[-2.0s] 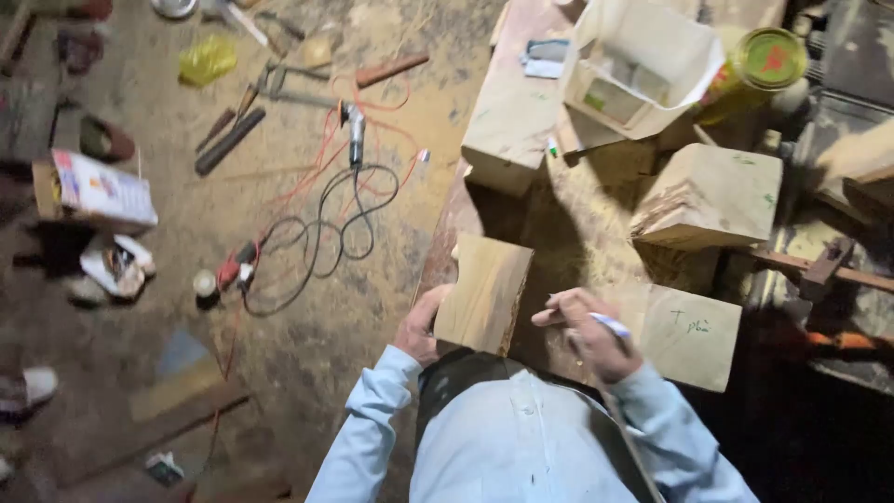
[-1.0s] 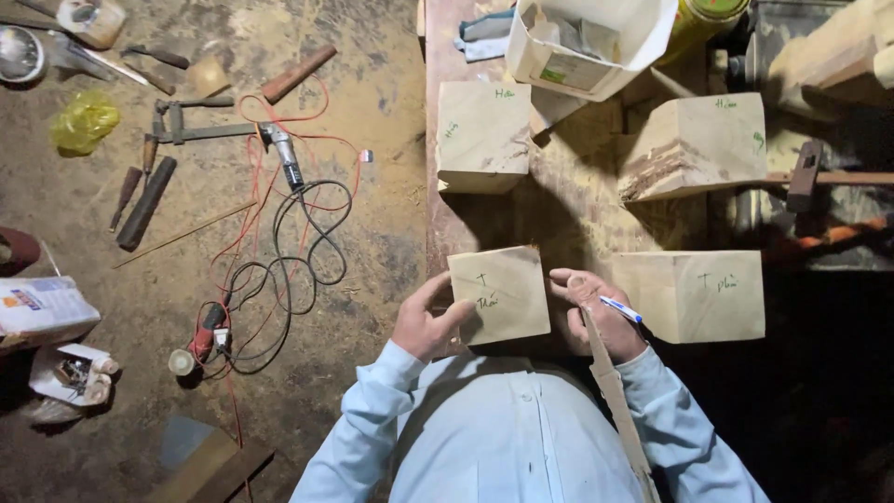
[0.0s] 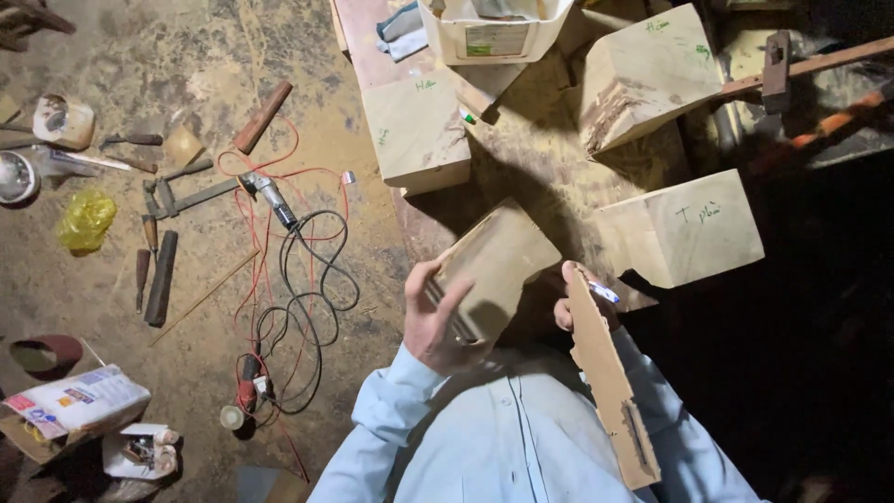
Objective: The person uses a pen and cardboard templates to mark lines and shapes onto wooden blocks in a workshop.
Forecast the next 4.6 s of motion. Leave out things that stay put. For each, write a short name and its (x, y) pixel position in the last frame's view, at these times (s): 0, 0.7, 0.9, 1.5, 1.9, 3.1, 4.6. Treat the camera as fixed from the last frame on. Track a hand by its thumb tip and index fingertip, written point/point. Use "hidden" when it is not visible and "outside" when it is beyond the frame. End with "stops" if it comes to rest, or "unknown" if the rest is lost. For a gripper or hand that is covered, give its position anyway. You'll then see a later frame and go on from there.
wooden block with green writing: (496, 272) (445, 318) (455, 308) (477, 282) stops
cardboard template printed HUKAN: (608, 374) (494, 335) (493, 333) (475, 291) (457, 276) (476, 270) (486, 274)
blue and white pen: (602, 291) (436, 211) (425, 227) (546, 243) (574, 191) (577, 230) (497, 299)
left hand: (486, 337)/(472, 280) (466, 333)/(431, 277) (431, 331)/(424, 321) (441, 349)/(438, 346) (412, 355)/(407, 351) (482, 349)/(441, 324) (482, 353)/(451, 337)
right hand: (570, 257)/(570, 317) (444, 253)/(424, 238) (418, 301)/(422, 278) (528, 296)/(512, 243) (516, 213)/(527, 190) (543, 223)/(561, 193) (516, 321)/(467, 306)

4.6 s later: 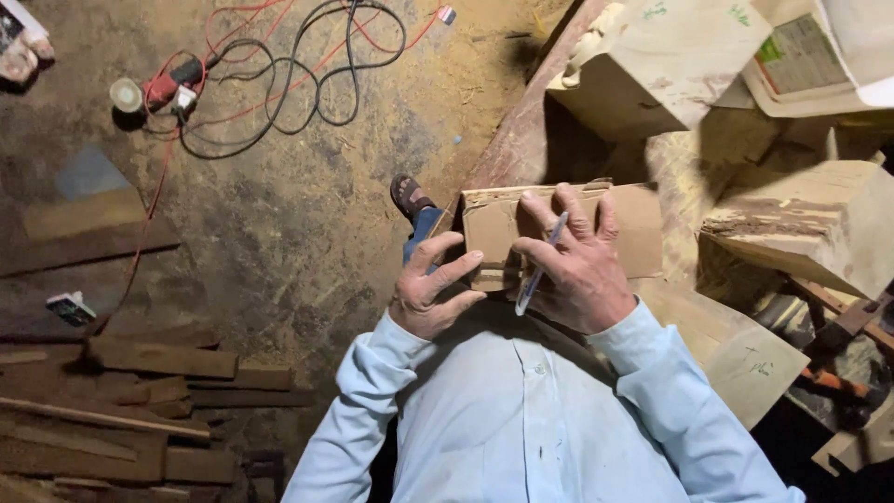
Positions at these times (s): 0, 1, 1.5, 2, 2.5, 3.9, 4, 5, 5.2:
cardboard template printed HUKAN: (562, 239) (553, 239) (559, 240) (561, 243) (559, 243) (560, 243) (562, 243) (578, 250) (572, 244)
blue and white pen: (541, 265) (545, 261) (544, 261) (555, 259) (557, 265) (631, 253) (635, 255) (666, 281) (652, 259)
right hand: (528, 296)/(516, 246) (530, 287)/(517, 245) (525, 287)/(520, 246) (544, 294)/(527, 248) (544, 296)/(547, 268) (598, 292)/(622, 255) (601, 292)/(626, 256) (620, 289)/(654, 290) (640, 265)/(646, 268)

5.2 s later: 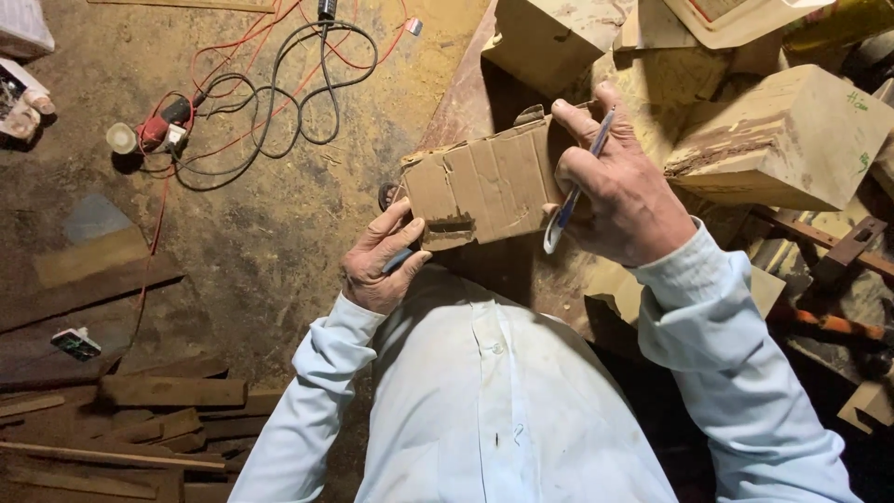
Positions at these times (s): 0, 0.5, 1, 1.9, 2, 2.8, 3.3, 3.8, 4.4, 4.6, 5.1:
blue and white pen: (578, 183) (573, 184) (574, 187) (487, 230) (487, 230) (489, 226) (486, 228) (482, 234) stops
right hand: (571, 193)/(571, 190) (545, 209)/(569, 187) (550, 211)/(567, 192) (467, 245)/(471, 220) (464, 244)/(470, 220) (465, 244)/(466, 223) (454, 242)/(466, 224) (454, 238)/(459, 229) stops

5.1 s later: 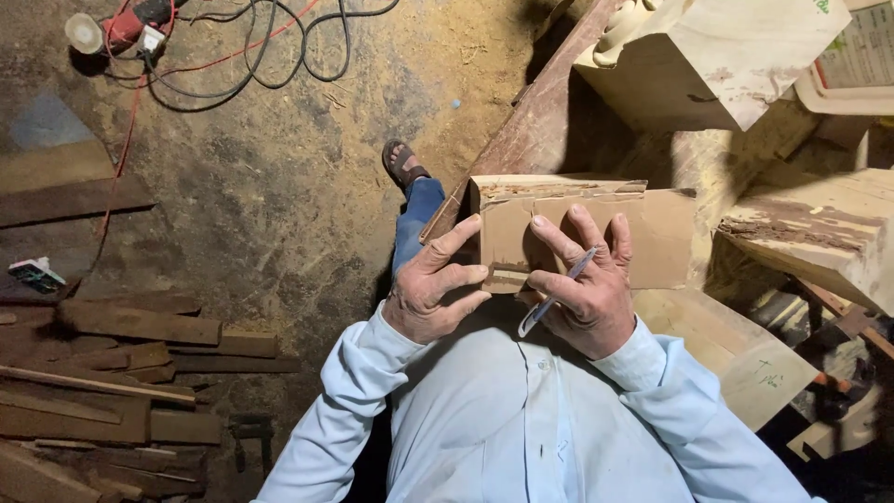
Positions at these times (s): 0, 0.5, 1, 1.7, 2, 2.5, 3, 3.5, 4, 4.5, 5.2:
blue and white pen: (556, 293) (556, 291) (560, 285) (658, 322) (572, 313) (555, 319) (548, 315) (669, 262) (681, 258) (681, 255) (561, 310)
left hand: (490, 290)/(487, 273) (496, 292)/(488, 274) (514, 287)/(492, 275) (509, 289)/(496, 235) (502, 291)/(497, 238) (499, 289)/(496, 236) (507, 289)/(496, 237) (509, 289)/(497, 239) (508, 288)/(498, 240) (508, 290)/(498, 238) (498, 291)/(497, 237)
right hand: (522, 286)/(529, 283) (521, 288)/(531, 282) (515, 290)/(546, 284) (605, 280)/(581, 247) (533, 294)/(526, 286) (516, 297)/(511, 286) (510, 293)/(507, 283) (620, 242)/(639, 227) (617, 250)/(665, 229) (620, 246)/(662, 222) (525, 298)/(515, 289)

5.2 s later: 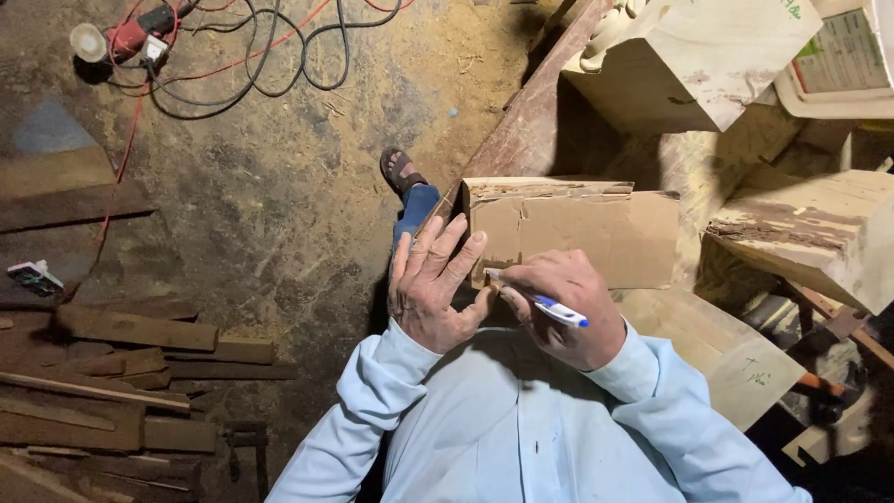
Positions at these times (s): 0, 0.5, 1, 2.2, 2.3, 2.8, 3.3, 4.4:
blue and white pen: (545, 303) (535, 301) (568, 322) (518, 312) (524, 314) (570, 322) (562, 318) (576, 318)
right hand: (509, 292)/(500, 283) (500, 287)/(490, 278) (532, 295)/(531, 284) (492, 292)/(486, 286) (494, 290)/(486, 281) (534, 296)/(530, 286) (528, 297)/(528, 290) (546, 301)/(535, 288)

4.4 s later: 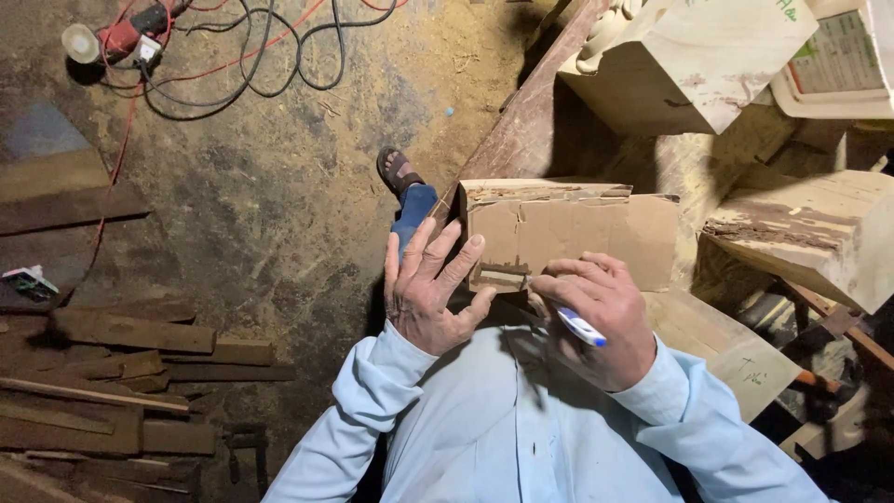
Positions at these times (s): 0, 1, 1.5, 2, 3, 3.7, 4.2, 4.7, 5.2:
wooden block with green writing: (546, 228) (546, 228) (546, 230) (552, 238) (587, 272) (548, 251) (532, 236) stops
wooden block with green writing: (715, 356) (715, 356) (715, 356) (715, 356) (715, 356) (715, 356) (702, 360) (686, 359) (691, 365)
cardboard template printed HUKAN: (573, 245) hidden hidden (758, 448) (695, 481) (677, 486) outside (737, 418) (806, 432)
blue and white pen: (574, 321) hidden hidden outside outside outside outside (795, 493) outside
left hand: (491, 289)/(482, 238) (468, 315)/(446, 249) (490, 294)/(464, 181) (512, 260)/(497, 191) (535, 334)/(613, 232) (528, 324)/(636, 260) (672, 439)/(767, 354) (689, 426)/(832, 421) (713, 449)/(811, 425)

